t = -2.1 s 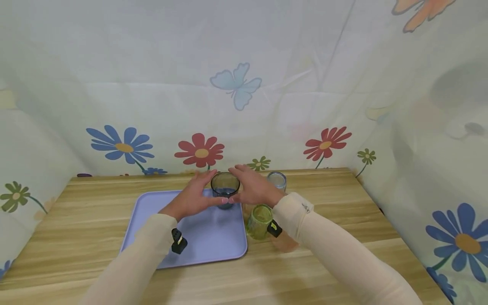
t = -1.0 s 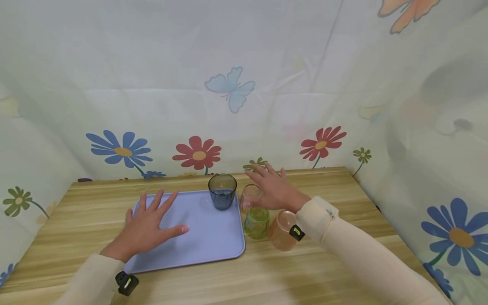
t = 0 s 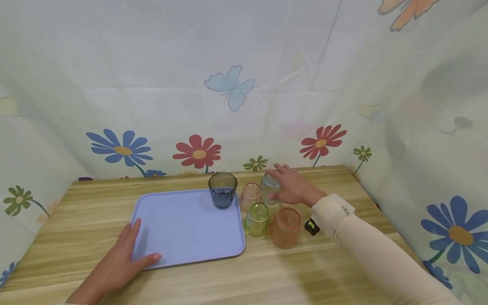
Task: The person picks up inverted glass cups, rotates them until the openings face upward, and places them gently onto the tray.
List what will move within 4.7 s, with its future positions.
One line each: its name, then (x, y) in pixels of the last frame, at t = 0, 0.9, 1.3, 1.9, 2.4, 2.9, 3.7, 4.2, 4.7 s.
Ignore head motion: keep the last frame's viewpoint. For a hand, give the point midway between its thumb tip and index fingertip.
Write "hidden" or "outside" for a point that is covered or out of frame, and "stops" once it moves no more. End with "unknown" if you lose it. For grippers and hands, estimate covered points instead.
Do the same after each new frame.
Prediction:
left hand: (148, 233) (128, 234) stops
right hand: (262, 182) (263, 180) (264, 179) (264, 179) (263, 180) (264, 180) (263, 180) (265, 178) (269, 174)

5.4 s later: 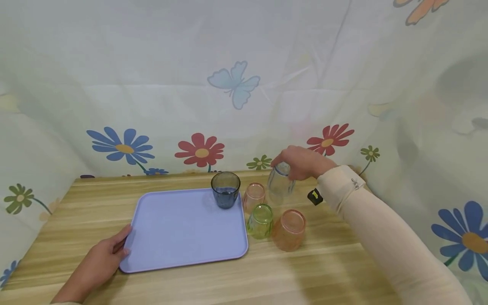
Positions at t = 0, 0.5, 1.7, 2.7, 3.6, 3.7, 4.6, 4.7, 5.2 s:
clear light-blue glass cup: (281, 180) (282, 178) (267, 175) (249, 178) (229, 182) (227, 182) (214, 186) (212, 187) (203, 188)
right hand: (276, 171) (277, 170) (262, 165) (242, 166) (224, 169) (222, 171) (207, 174) (205, 174) (198, 174)

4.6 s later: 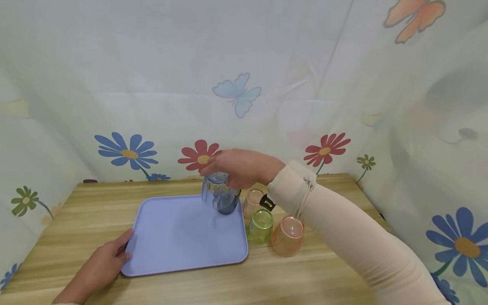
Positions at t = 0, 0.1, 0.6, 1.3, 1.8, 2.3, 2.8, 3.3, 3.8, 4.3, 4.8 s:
clear light-blue glass cup: (217, 190) (215, 190) (206, 191) (199, 193) (193, 194) (187, 197) (182, 197) (177, 198) (173, 195) (173, 193) (171, 191)
left hand: (131, 238) (130, 238) (130, 238) (130, 238) (130, 238) (131, 237) (139, 231) (158, 209) (163, 198) (161, 196) (156, 191)
right hand: (211, 178) (209, 178) (201, 178) (194, 180) (187, 181) (180, 185) (176, 184) (174, 188) (174, 184) (182, 183) (185, 182)

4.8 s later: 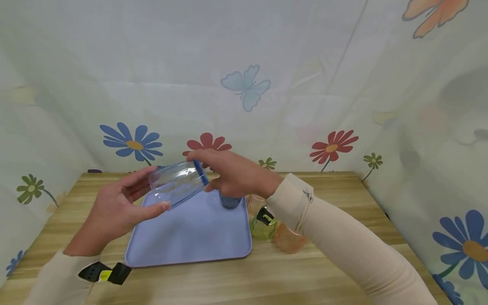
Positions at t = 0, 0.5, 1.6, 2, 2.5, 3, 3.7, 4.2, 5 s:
clear light-blue glass cup: (178, 185) (172, 180) (183, 173) (183, 178) (189, 172) (192, 167) (193, 166) (195, 167) (199, 171)
left hand: (162, 184) (171, 180) (166, 173) (172, 171) (179, 164) (183, 158) (186, 158) (188, 159) (192, 164)
right hand: (192, 175) (173, 195) (177, 171) (180, 171) (186, 162) (190, 159) (194, 158) (194, 159) (199, 164)

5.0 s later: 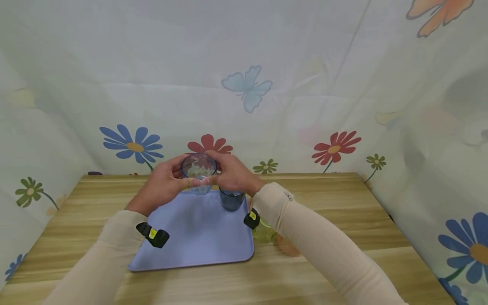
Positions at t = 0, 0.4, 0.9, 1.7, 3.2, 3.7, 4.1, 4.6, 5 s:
clear light-blue glass cup: (200, 173) (201, 176) (202, 179) (204, 187) (202, 193) stops
left hand: (193, 165) (196, 168) (197, 172) (198, 179) (195, 184) (195, 183) (196, 186) (189, 196) (178, 207)
right hand: (199, 166) (201, 169) (201, 172) (204, 180) (202, 186) (202, 186) (205, 190) (216, 196) (228, 200)

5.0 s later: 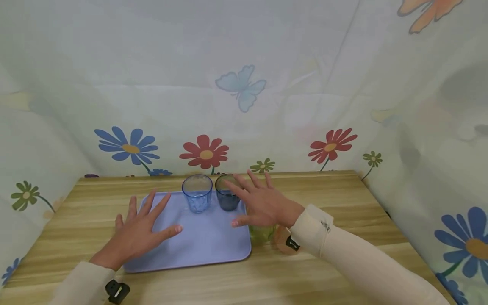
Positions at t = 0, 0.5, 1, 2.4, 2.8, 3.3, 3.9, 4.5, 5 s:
large orange glass cup: (287, 241) (287, 241) (287, 241) (289, 233) (290, 235) (290, 235) (289, 228) (294, 220) (296, 218)
left hand: (174, 208) (164, 222) (153, 230) (132, 236) stops
right hand: (224, 200) (246, 207) (264, 214) (284, 225) (283, 225) (285, 224) (287, 218) (290, 211) (290, 208)

